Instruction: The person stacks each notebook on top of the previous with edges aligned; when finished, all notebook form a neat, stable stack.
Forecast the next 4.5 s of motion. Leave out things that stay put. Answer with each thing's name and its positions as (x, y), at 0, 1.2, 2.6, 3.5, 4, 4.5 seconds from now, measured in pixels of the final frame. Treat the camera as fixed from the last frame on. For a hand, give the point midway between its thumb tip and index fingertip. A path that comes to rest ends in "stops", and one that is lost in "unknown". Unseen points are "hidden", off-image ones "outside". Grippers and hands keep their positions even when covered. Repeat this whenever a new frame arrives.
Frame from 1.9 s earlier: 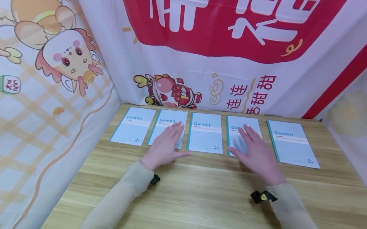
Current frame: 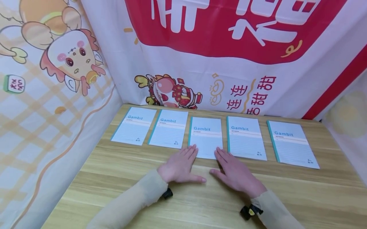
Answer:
light blue Gambit notebook: (206, 137) (206, 146) (207, 148) (207, 148) (206, 147) (209, 145)
left hand: (199, 163) (197, 156) (185, 155) (187, 152) stops
right hand: (210, 160) (213, 162) (222, 160) stops

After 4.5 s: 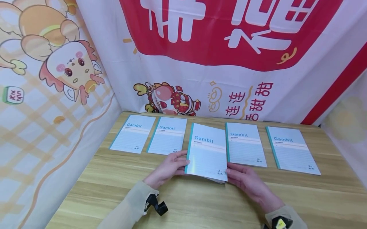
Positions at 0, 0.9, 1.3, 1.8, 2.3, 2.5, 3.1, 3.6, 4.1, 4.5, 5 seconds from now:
light blue Gambit notebook: (208, 151) (211, 150) (212, 148) (217, 146) (222, 142) (224, 141) (229, 139) (234, 135) (241, 137) (245, 139) (248, 139)
left hand: (187, 156) (190, 154) (192, 153) (196, 151) (200, 148) (202, 147) (208, 145) (212, 144) (219, 147) (223, 149) (226, 148)
right hand: (223, 165) (224, 165) (228, 163) (233, 160) (238, 154) (240, 153) (246, 149) (251, 146) (257, 147) (261, 149) (265, 150)

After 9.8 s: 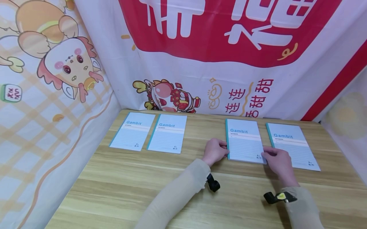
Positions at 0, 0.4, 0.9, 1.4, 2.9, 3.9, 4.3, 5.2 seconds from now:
light blue Gambit notebook: (167, 133) (167, 133) (167, 133) (167, 133) (169, 133) (172, 137) (175, 142) (175, 144)
left hand: (225, 147) (225, 145) (211, 136) (188, 140) (160, 151) (164, 158) (167, 165) (163, 144)
right hand: (260, 150) (265, 145) (264, 135) (242, 138) (170, 157) (175, 164) (178, 171) (184, 157)

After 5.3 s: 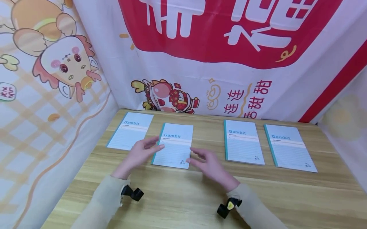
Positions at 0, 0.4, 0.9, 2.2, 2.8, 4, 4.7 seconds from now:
light blue Gambit notebook: (173, 145) (173, 145) (174, 145) (175, 142) (180, 138) (189, 138) (200, 140)
left hand: (159, 141) (155, 140) (155, 143) (156, 139) (160, 135) (168, 136) (179, 139)
right hand: (185, 153) (192, 148) (190, 150) (192, 149) (193, 149) (204, 147) (215, 146)

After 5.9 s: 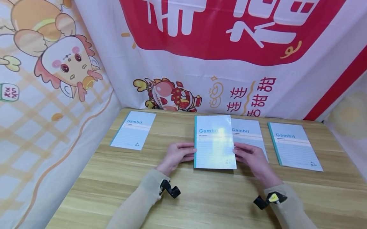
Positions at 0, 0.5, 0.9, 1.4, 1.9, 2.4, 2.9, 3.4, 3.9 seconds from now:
light blue Gambit notebook: (214, 141) (218, 140) (223, 136) (231, 130) (239, 127) (248, 126) (250, 129) (249, 134) (248, 138)
left hand: (193, 147) (197, 145) (201, 141) (208, 135) (216, 133) (224, 131) (228, 133) (228, 138) (228, 141)
right hand: (231, 146) (235, 143) (239, 140) (248, 135) (256, 133) (264, 133) (266, 135) (264, 139) (263, 141)

